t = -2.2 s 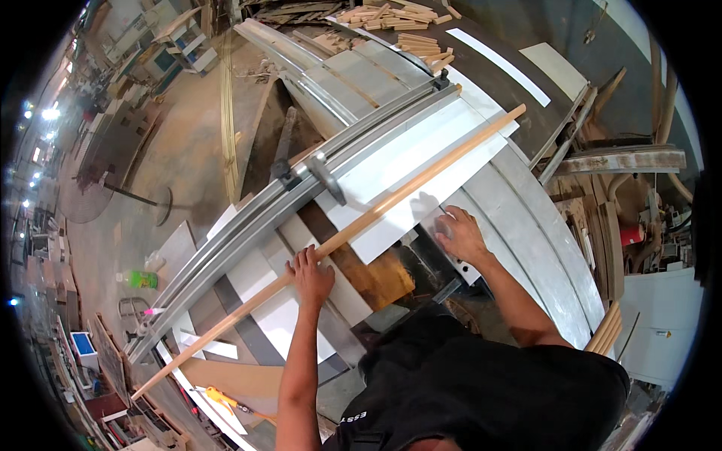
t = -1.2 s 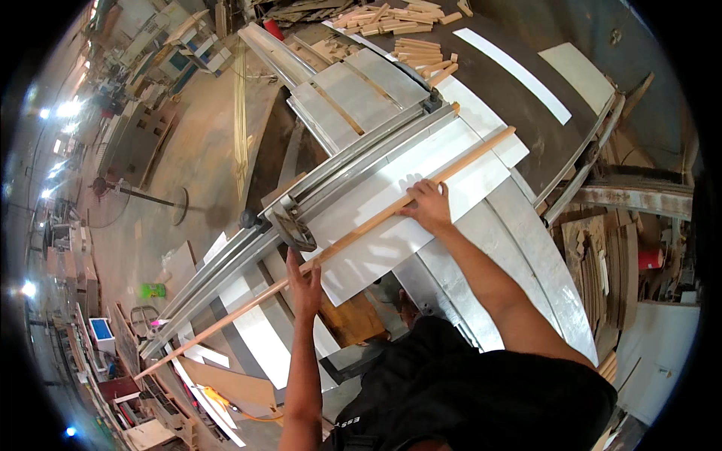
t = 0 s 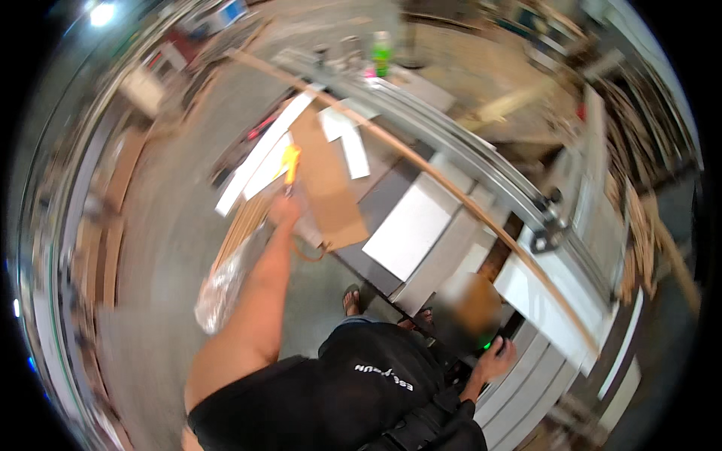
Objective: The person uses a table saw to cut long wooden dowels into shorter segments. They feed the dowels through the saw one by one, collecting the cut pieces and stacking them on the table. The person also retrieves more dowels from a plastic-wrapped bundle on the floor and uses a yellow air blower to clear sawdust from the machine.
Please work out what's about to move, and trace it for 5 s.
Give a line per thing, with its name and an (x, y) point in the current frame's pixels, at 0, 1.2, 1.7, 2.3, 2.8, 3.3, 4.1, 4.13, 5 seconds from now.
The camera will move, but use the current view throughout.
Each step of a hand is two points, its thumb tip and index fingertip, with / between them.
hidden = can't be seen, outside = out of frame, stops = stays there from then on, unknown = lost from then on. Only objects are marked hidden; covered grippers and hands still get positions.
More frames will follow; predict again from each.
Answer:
yellow air blow gun with orange hose: (291, 165) (600, 365) (619, 338) (608, 358) (543, 448) outside (383, 399) (386, 399) (495, 433)
left hand: (293, 195)/(284, 197) (475, 360)/(471, 357) (490, 362)/(484, 360) (476, 369)/(470, 368) (420, 366)/(415, 366) (374, 355)/(373, 353) (353, 329)/(352, 324) (354, 327)/(353, 323) (343, 311)/(350, 307)
right hand: (500, 339)/(506, 340) (601, 364)/(593, 358) (616, 334)/(605, 335) (602, 350)/(590, 357) (541, 440)/(526, 442) (466, 450)/outside (375, 391)/(370, 404) (377, 390)/(372, 404) (487, 421)/(480, 424)

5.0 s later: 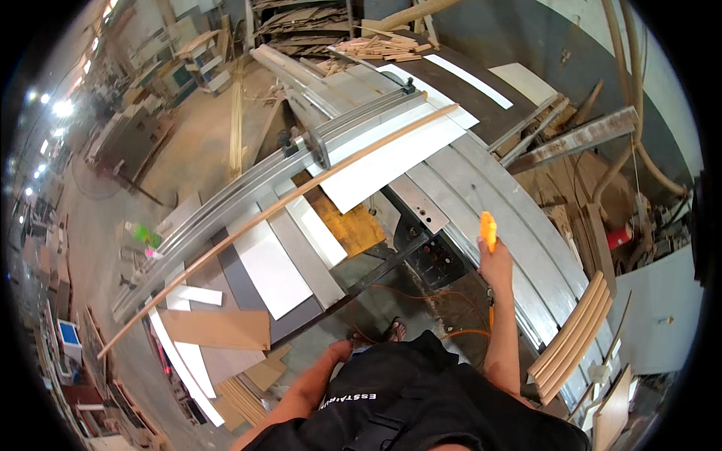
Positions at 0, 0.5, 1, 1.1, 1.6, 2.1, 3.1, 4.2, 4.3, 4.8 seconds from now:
long wooden dowel: (297, 193) (297, 193) (297, 193) (297, 193) (297, 193) (297, 193) (297, 193) (311, 200) (313, 197) (321, 173)
yellow air blow gun with orange hose: (489, 231) (453, 256) (365, 338) (366, 326) (334, 351) (333, 338) (221, 314) stops
metal flip stop: (318, 148) (318, 148) (318, 148) (318, 148) (318, 148) (318, 148) (318, 148) (294, 132) stops
left hand: (350, 353)/(351, 346) (447, 304)/(447, 255) (348, 347)/(345, 339) (351, 339)/(337, 338) (340, 354)/(322, 368) (339, 349)/(335, 360) (281, 258)/(266, 251) (311, 210)/(296, 201) (307, 205)/(297, 199) (273, 210)/(260, 211)
right hand: (480, 238)/(486, 245) (437, 264)/(448, 249) (445, 346)/(450, 335) (452, 350)/(454, 344) (434, 344)/(431, 341) (438, 337)/(437, 332) (440, 240)/(438, 241) (330, 99)/(320, 105) (344, 117)/(340, 116) (403, 124)/(414, 126)

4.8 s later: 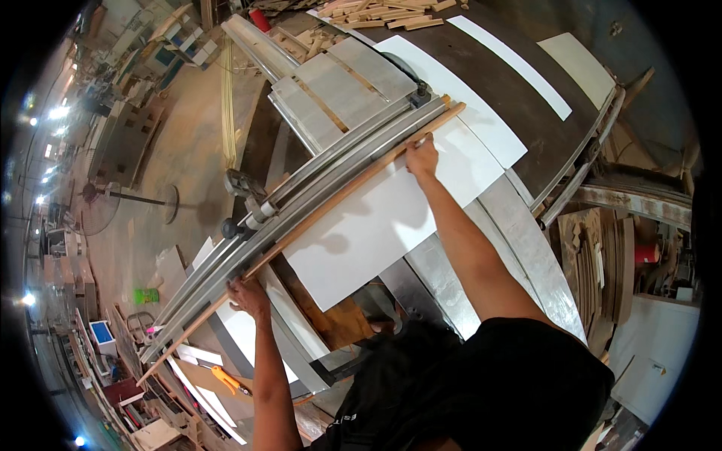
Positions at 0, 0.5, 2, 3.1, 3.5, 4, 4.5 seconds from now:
long wooden dowel: (296, 233) (307, 223) (329, 202) (324, 204) (320, 204) (311, 211) (299, 227)
sliding saw table with fence and white board: (355, 216) (361, 215) (372, 208) (370, 208) (372, 205) (371, 202) (363, 202)
left hand: (251, 276)/(238, 277) (338, 204)/(315, 175) (338, 200)/(314, 176) (338, 200)/(314, 175) (337, 196)/(316, 176) stops
right hand: (409, 141)/(426, 138) (402, 147)/(418, 140) (415, 133)/(429, 128) stops

